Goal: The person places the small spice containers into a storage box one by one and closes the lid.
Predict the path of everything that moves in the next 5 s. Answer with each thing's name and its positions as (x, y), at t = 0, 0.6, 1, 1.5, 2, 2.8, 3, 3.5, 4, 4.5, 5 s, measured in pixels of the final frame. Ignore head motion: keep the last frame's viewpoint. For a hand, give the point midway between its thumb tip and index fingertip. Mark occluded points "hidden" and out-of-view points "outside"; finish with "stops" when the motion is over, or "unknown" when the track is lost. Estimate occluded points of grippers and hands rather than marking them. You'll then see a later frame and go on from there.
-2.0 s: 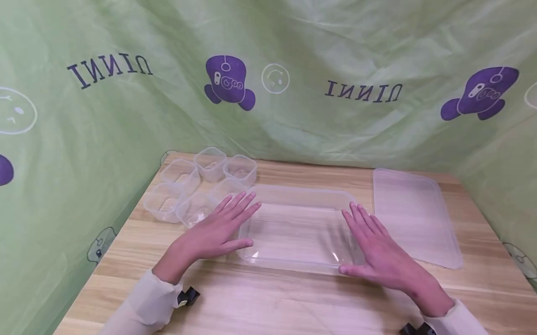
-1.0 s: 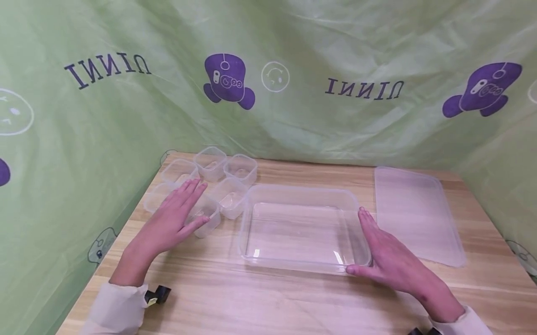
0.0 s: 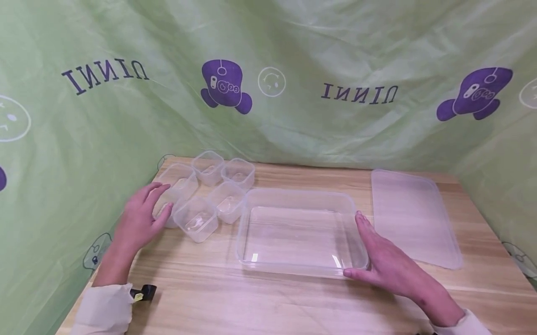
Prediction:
small clear plastic container: (166, 207) (166, 207) (166, 207) (166, 207) (166, 207) (168, 207) (168, 207) (166, 206) (165, 205) (163, 195) (163, 188)
left hand: (167, 196) (158, 200) (157, 205) (158, 211) (155, 219) (153, 218) (153, 219) (153, 220) (152, 218) (149, 207) (151, 202)

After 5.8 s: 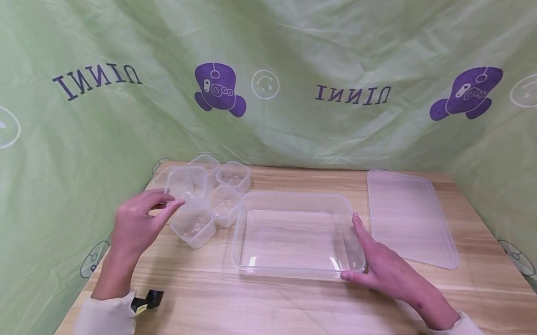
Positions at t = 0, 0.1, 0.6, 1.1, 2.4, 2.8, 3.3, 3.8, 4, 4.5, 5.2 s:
small clear plastic container: (186, 187) (191, 187) (220, 191) (243, 194) (302, 213) (310, 218) (312, 220) (314, 221) (316, 221) (318, 220) (327, 218)
left hand: (177, 202) (180, 204) (206, 206) (229, 209) (286, 222) (295, 223) (302, 224) (303, 227) (304, 227) (306, 225) (313, 227)

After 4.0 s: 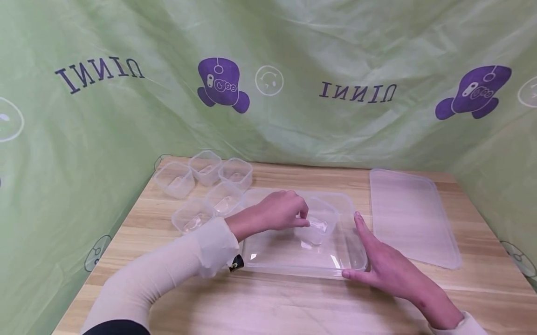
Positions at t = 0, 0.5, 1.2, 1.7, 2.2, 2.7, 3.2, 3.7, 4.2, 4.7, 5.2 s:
small clear plastic container: (318, 220) (320, 219) (329, 217) (333, 216) stops
left hand: (306, 225) (308, 223) (316, 225) (321, 224) (326, 224) (330, 224) (321, 219) (302, 212) (279, 207) (262, 207) (240, 208)

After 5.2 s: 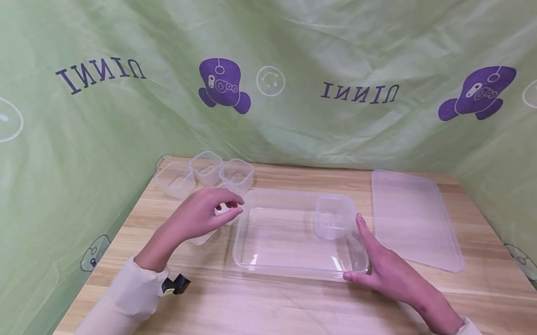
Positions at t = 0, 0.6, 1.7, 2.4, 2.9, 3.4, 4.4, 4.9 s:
left hand: (240, 209) (217, 212) (188, 219) (181, 220) (179, 222) (175, 228) (177, 241) (181, 244)

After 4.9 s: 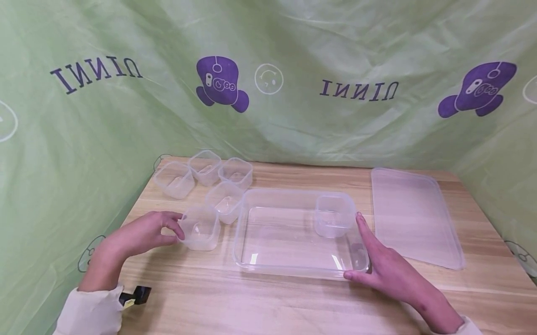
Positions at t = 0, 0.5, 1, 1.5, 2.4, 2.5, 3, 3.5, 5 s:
small clear plastic container: (200, 228) (200, 230) (200, 230) (198, 225) (208, 216) (211, 216) (227, 217) (244, 218) (301, 237)
left hand: (179, 244) (179, 244) (176, 244) (175, 241) (186, 233) (188, 233) (203, 235) (221, 237) (285, 246)

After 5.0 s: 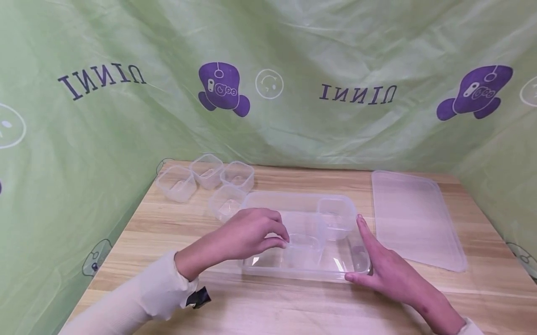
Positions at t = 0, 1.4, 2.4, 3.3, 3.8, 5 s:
small clear plastic container: (302, 238) (331, 249) (340, 251) (339, 250) (342, 251) (343, 252)
left hand: (286, 248) (312, 265) (321, 269) (319, 269) (323, 270) (326, 267)

